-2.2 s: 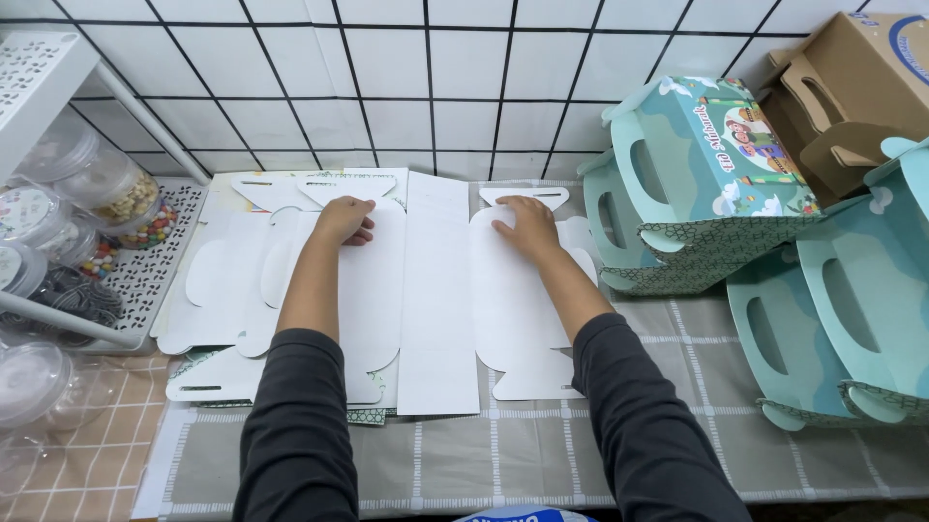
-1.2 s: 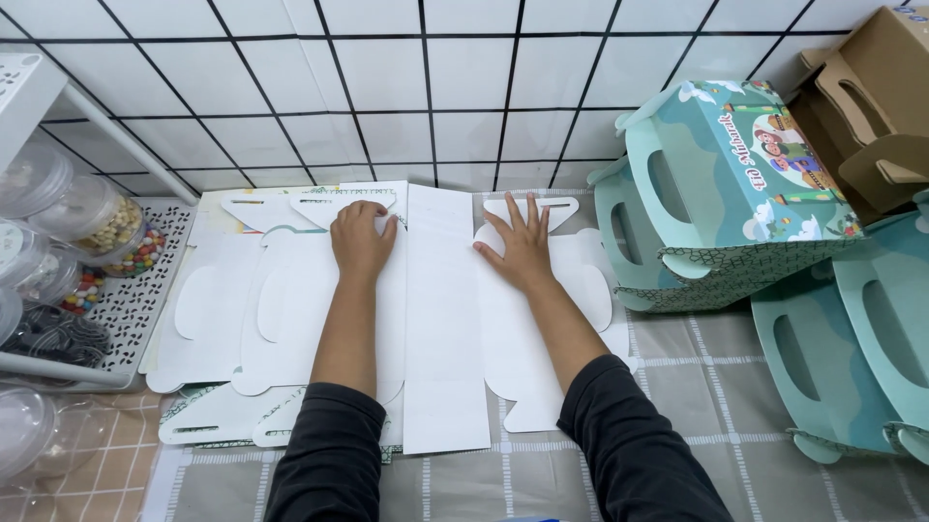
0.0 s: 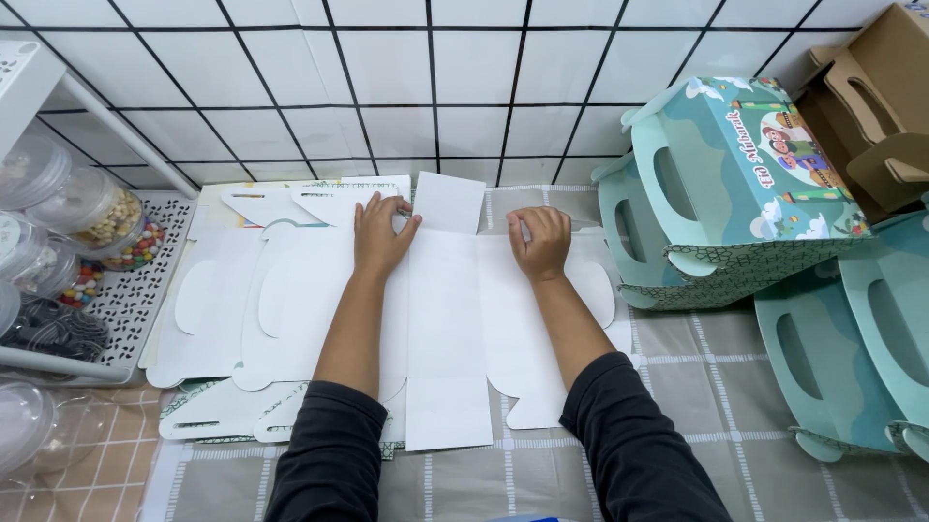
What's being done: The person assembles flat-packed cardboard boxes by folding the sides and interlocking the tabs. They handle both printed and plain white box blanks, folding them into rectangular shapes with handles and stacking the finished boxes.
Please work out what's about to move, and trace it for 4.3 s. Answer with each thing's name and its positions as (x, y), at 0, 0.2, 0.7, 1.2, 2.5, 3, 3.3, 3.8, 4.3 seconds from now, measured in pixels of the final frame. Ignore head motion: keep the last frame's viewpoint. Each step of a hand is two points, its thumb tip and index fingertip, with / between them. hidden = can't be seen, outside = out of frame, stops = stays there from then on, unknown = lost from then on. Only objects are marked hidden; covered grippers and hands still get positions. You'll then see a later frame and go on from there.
teal and white cardboard handle box: (446, 304) (445, 304) (445, 304) (445, 303) (442, 304) (444, 302) (443, 302) (443, 302) (445, 270)
left hand: (418, 219)/(410, 211) (422, 209)/(404, 194) (419, 205)/(431, 221) (397, 200)/(387, 197) (390, 200)/(365, 188) (377, 190)/(358, 188) (389, 193)/(371, 191) (391, 207)/(392, 198) (392, 196)/(393, 182)
right hand: (509, 213)/(511, 218) (507, 216)/(510, 223) (509, 215)/(512, 227) (512, 212)/(512, 211) (468, 244)/(478, 226) (474, 232)/(483, 226) (479, 229)/(484, 228) (500, 226)/(489, 222) (509, 192)/(495, 189)

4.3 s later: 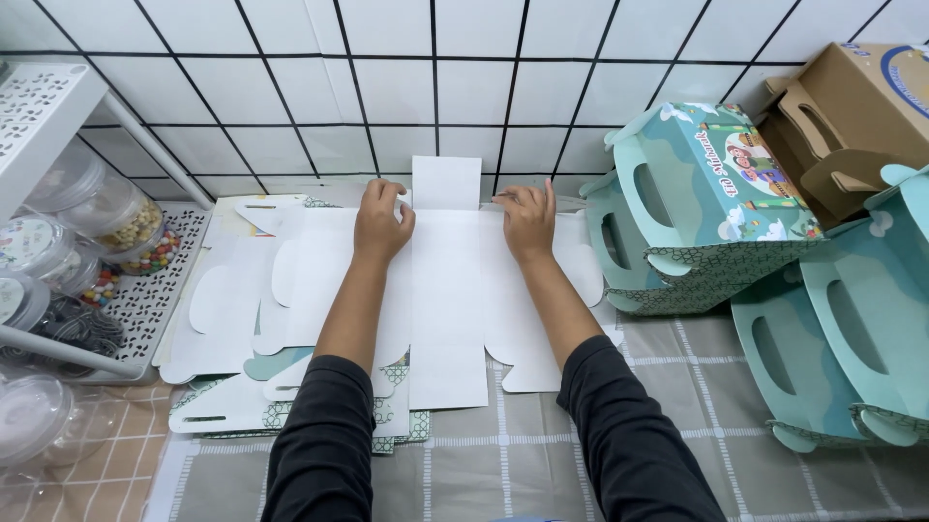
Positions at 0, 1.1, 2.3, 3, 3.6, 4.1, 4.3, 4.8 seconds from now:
left hand: (399, 205)/(401, 193) (424, 236)/(398, 208) (426, 239)/(395, 215) (427, 243)/(396, 216) unknown
right hand: (508, 204)/(495, 201) (472, 262)/(485, 235) (470, 294)/(488, 266) (528, 276)/(554, 255) (495, 297)/(515, 267) (539, 276)/(562, 240) (546, 287)/(567, 257) (565, 271)/(567, 255)

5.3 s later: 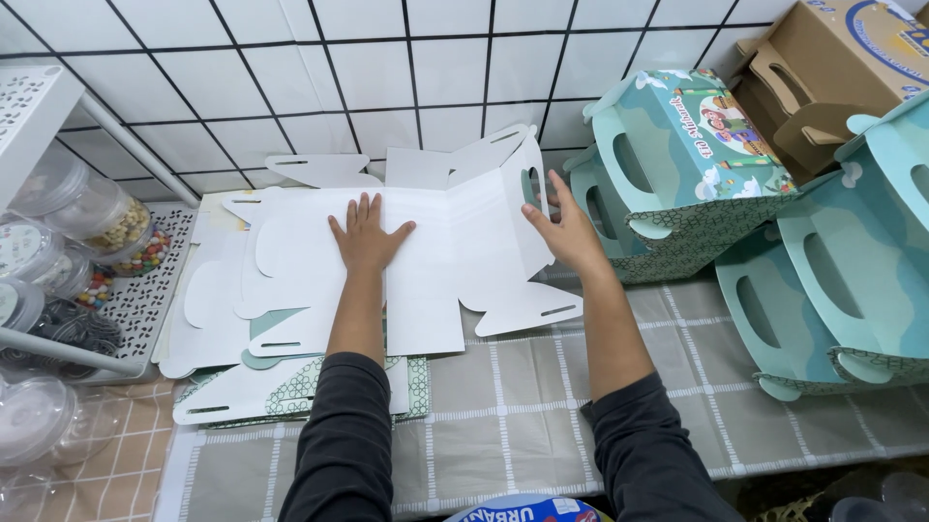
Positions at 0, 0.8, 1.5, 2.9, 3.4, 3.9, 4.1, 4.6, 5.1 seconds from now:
left hand: (411, 221)/(378, 198) (411, 222)/(379, 199) (411, 221)/(379, 199) (402, 218)/(379, 200) (401, 217)/(379, 199) (397, 216)/(378, 198) (394, 217)/(382, 199) (389, 212)/(389, 204) (436, 274)/(423, 240)
right hand: (526, 205)/(554, 176) (544, 167)/(539, 145) (503, 163)/(500, 135) (475, 165)/(487, 143) (472, 278)/(473, 241) (455, 344)/(445, 305) (460, 311)/(453, 297) (462, 286)/(468, 284) (466, 289)/(469, 282)

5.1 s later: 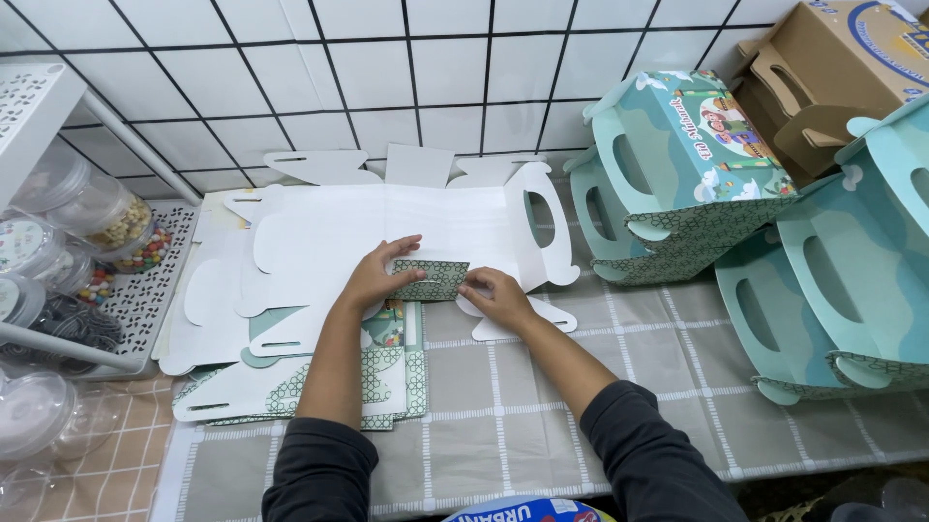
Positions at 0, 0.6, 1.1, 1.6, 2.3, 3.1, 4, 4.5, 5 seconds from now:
left hand: (429, 274)/(417, 240) (422, 271)/(419, 247) (422, 272)/(419, 247) (435, 278)/(430, 252) (439, 287)/(442, 281) (448, 354)/(443, 287) (445, 368)/(456, 302) (456, 345)/(472, 307) (484, 373)/(481, 304)
right hand: (460, 289)/(463, 282) (488, 346)/(470, 284) (543, 295)/(541, 291) (501, 270)/(505, 270) (475, 281)/(477, 278) (494, 285)/(497, 263) (545, 250)/(551, 208) (518, 229)/(521, 200) (532, 222)/(524, 184)

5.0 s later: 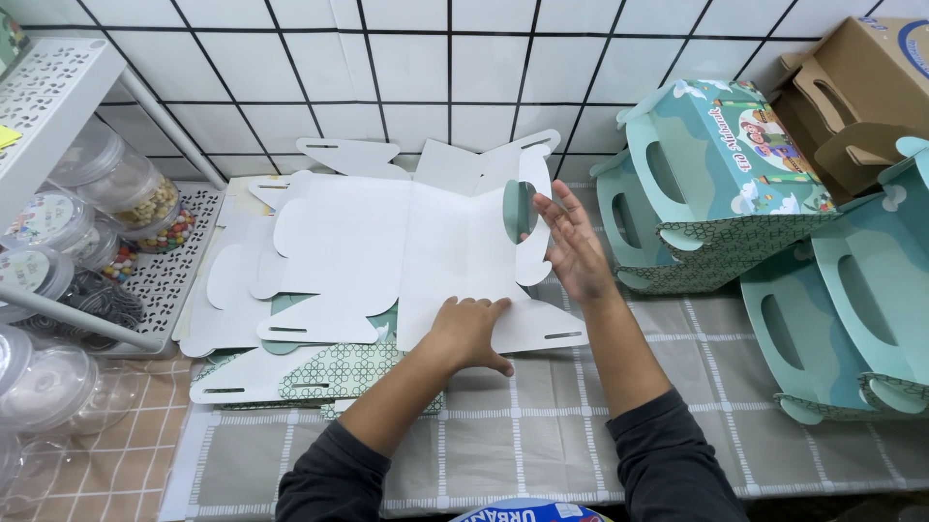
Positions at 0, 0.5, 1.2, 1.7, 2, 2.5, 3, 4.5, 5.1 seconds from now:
left hand: (505, 370)/(504, 301) (534, 357)/(512, 274) (498, 312)/(495, 264) (499, 313)/(494, 274) (473, 362)/(486, 291) (459, 362)/(479, 302) (461, 310)/(470, 294) (441, 273)/(443, 272) (437, 274)/(439, 263)
right hand: (565, 221)/(556, 182) (561, 233)/(549, 183) (568, 222)/(541, 198) (523, 302)/(515, 256) (534, 297)/(532, 266) (529, 288)/(538, 265) (539, 255)/(537, 233) (493, 267)/(567, 236) (469, 290)/(512, 244)

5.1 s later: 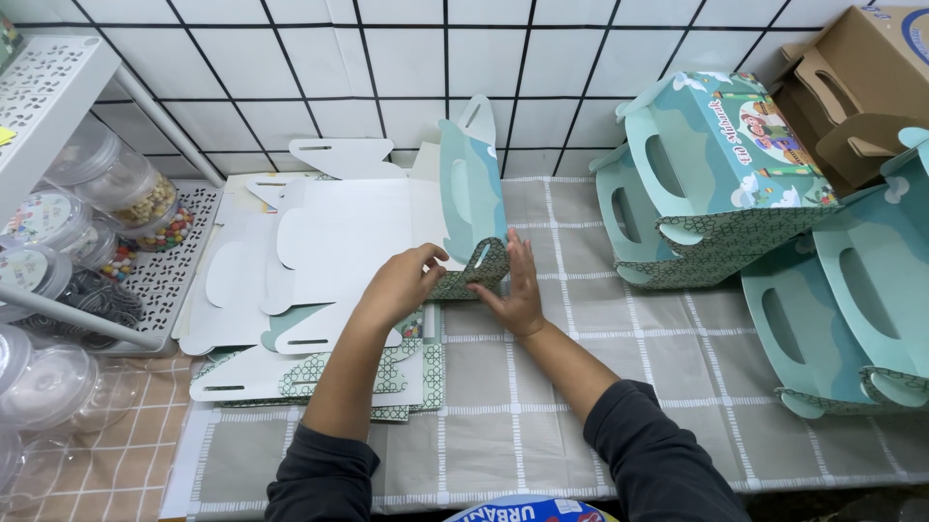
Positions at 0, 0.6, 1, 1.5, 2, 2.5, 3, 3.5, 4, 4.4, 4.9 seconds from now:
teal and white cardboard handle box: (433, 232) (431, 234) (434, 227) (455, 223) (470, 210) (477, 205) (476, 203) (477, 201) (495, 203) (505, 207) (502, 212)
left hand: (436, 271)/(438, 259) (287, 266)/(254, 269) (332, 255)/(313, 253) (383, 251)/(373, 200) (469, 318)/(438, 269) (484, 273)/(433, 227) (476, 267)/(424, 222) (466, 258)/(415, 223) (494, 281)/(466, 229) (500, 295)/(493, 240) (441, 244)/(391, 203)
right hand: (468, 286)/(511, 240) (466, 286)/(508, 238) (473, 283)/(516, 238) (483, 276)/(535, 228) (501, 270)/(549, 225) (507, 262)/(554, 222) (513, 257)/(558, 222) (517, 256)/(558, 223) (510, 268)/(567, 228) (486, 284)/(582, 235) (530, 272)/(603, 215)

